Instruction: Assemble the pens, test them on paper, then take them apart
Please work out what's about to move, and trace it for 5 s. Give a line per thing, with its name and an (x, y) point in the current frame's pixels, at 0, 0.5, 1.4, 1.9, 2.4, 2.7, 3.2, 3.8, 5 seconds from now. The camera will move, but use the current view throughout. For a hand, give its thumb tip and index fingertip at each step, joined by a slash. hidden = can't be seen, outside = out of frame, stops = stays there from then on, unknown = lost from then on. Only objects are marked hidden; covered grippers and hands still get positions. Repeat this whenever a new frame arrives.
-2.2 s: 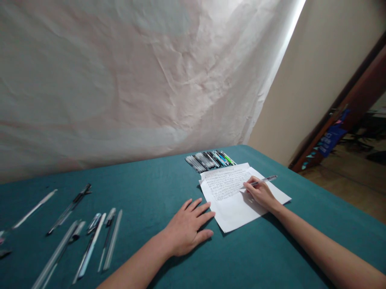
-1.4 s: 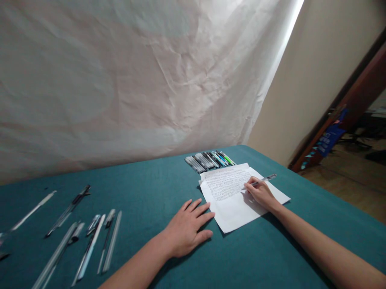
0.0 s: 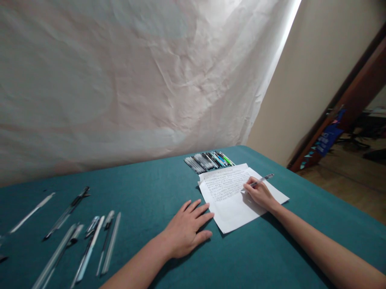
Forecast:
clear pen with gray grip: (258, 181) (225, 202) (188, 195) (181, 166) (184, 172) stops
clear pen barrel: (112, 242) (112, 242) (112, 242) (112, 242) (112, 242) (112, 242) (112, 242) (112, 242) (160, 207)
thin black ink refill: (103, 252) (103, 252) (103, 252) (103, 252) (103, 252) (103, 252) (103, 252) hidden (146, 215)
translucent pen cap: (110, 217) (110, 217) (110, 217) (110, 217) (110, 217) (110, 217) hidden hidden (141, 206)
left hand: (211, 236)/(216, 215) (213, 244)/(217, 215) (198, 220)/(198, 209) (199, 227)/(200, 205) (197, 231)/(200, 222) (169, 211)/(171, 205) (102, 228)/(101, 226) (107, 232)/(107, 233) (139, 212)/(140, 206)
right hand: (246, 185)/(248, 189) (215, 195)/(214, 195) (185, 192)/(185, 195) (181, 169)/(184, 167) (190, 172)/(195, 176) (205, 186)/(202, 182) (191, 193)/(189, 193) (91, 285)/(88, 288) (156, 225)/(153, 223)

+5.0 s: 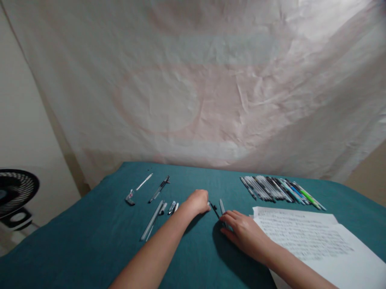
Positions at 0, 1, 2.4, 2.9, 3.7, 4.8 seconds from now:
clear pen barrel: (225, 214) (233, 214) (229, 202) (214, 185) (201, 179) (217, 187)
thin black ink refill: (218, 215) (229, 225) (229, 225) (221, 217) (232, 200) (226, 187)
left hand: (209, 209)/(208, 204) (225, 208)/(220, 199) (234, 201)/(231, 208) (209, 173)/(212, 178) (197, 175)/(199, 176) (212, 184)/(214, 186)
right hand: (227, 229)/(223, 226) (236, 219)/(234, 212) (234, 213)/(232, 209) (225, 228)/(230, 227) (241, 209)/(236, 209) (244, 201)/(239, 190)

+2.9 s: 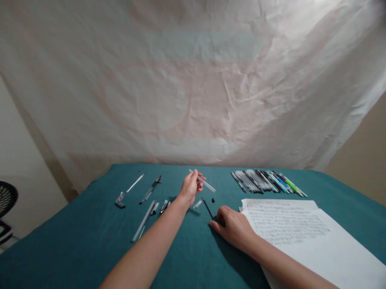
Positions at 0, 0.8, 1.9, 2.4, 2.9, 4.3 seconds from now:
clear pen barrel: (203, 181) (191, 177) (206, 183) (208, 186) (211, 187) (215, 189)
thin black ink refill: (209, 212) (219, 195) (214, 183) hidden hidden hidden
small black pen end plug: (213, 200) (213, 200) (213, 200) (211, 202) hidden (230, 192)
left hand: (197, 171)/(201, 175) (187, 173)/(188, 174) (201, 181)/(203, 182) (203, 183)/(205, 184) (207, 185)/(208, 186) (209, 186)/(210, 187)
right hand: (214, 222)/(220, 221) (229, 203)/(225, 204) (231, 195)/(227, 185) (222, 213)/(209, 204) (225, 211)/(217, 211) (233, 197)/(229, 194)

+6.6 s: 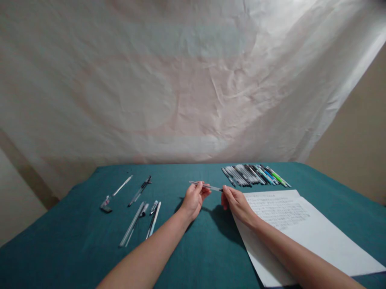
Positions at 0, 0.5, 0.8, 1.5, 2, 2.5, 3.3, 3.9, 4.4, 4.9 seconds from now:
clear pen barrel: (206, 186) (206, 186) (207, 186) (207, 185) (209, 184) (240, 182) (317, 216) (321, 219) stops
small black pen end plug: (221, 190) (221, 190) (222, 190) hidden hidden (256, 185) (348, 215) stops
left hand: (202, 183)/(203, 184) (202, 183)/(203, 183) (203, 183)/(204, 184) (204, 182)/(205, 182) (205, 182)/(206, 181) (229, 198)/(232, 198) (245, 232)/(244, 219) stops
right hand: (225, 189)/(223, 200) (224, 190)/(224, 193) (225, 190)/(224, 199) (226, 188)/(225, 197) (227, 187)/(224, 195) (238, 177)/(227, 177) (300, 215)/(298, 217) (300, 217)/(305, 224) stops

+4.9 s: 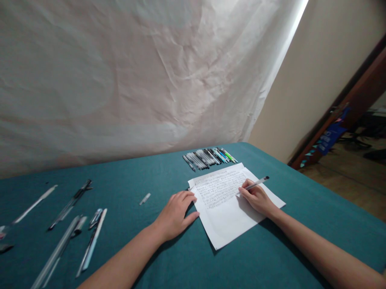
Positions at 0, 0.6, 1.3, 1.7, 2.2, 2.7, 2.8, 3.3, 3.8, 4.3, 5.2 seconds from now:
clear pen barrel: (253, 186) (253, 186) (254, 186) (254, 186) (254, 186) (256, 183) (253, 184) (178, 196) (167, 201) (167, 200) (172, 199)
small black pen end plug: (267, 178) (266, 178) (268, 179) (268, 178) (266, 179) (274, 180) (270, 184) (192, 203) (179, 217) (180, 216) (183, 216)
translucent pen cap: (145, 198) (145, 198) (145, 198) (145, 198) (145, 198) (145, 198) (146, 197) (149, 191) (153, 184) (153, 180) (160, 182)
left hand: (198, 214)/(199, 202) (198, 214)/(199, 202) (198, 214)/(200, 202) (198, 214)/(200, 202) (198, 214)/(199, 202) (176, 197)/(177, 191) (165, 195)/(166, 192) (145, 199)/(146, 196) (153, 181)/(155, 178) (151, 177)/(151, 175) (159, 178)/(158, 178)
right hand: (240, 189)/(244, 193) (241, 190)/(244, 194) (241, 189)/(245, 193) (241, 189)/(245, 193) (242, 189)/(245, 193) (243, 184)/(244, 186) (239, 185)/(239, 185) (171, 195)/(168, 191) (166, 207)/(159, 196) (167, 206)/(159, 196) (171, 202)/(159, 196)

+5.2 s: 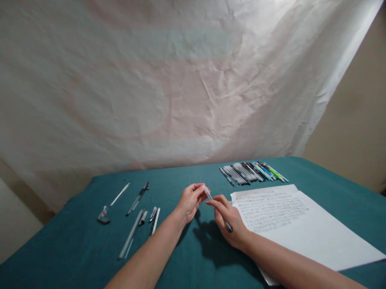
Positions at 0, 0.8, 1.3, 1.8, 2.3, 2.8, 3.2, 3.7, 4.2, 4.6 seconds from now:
clear pen barrel: (218, 209) (205, 198) (218, 179) (221, 178) stops
translucent pen cap: (206, 190) (193, 188) hidden hidden hidden hidden hidden hidden hidden hidden
light blue pen barrel with loose parts: (155, 222) (155, 222) (155, 222) (155, 222) (155, 222) (155, 222) (149, 238) (172, 227) (188, 222) (191, 222)
left hand: (205, 186)/(204, 186) (196, 188)/(191, 184) (196, 188)/(194, 186) (198, 190)/(198, 188) (180, 205)/(179, 203) (157, 220)/(157, 211) (158, 227)/(158, 216) (179, 219)/(176, 212) (196, 212)/(192, 211) (196, 213)/(195, 212)
right hand: (216, 211)/(206, 203) (213, 206)/(210, 203) (224, 181)/(225, 181) (223, 179)/(226, 177) (206, 215)/(208, 217) (207, 216)/(209, 220) (207, 216)/(209, 219) (205, 217)/(207, 220) (192, 239)/(185, 240) (193, 242)/(185, 242)

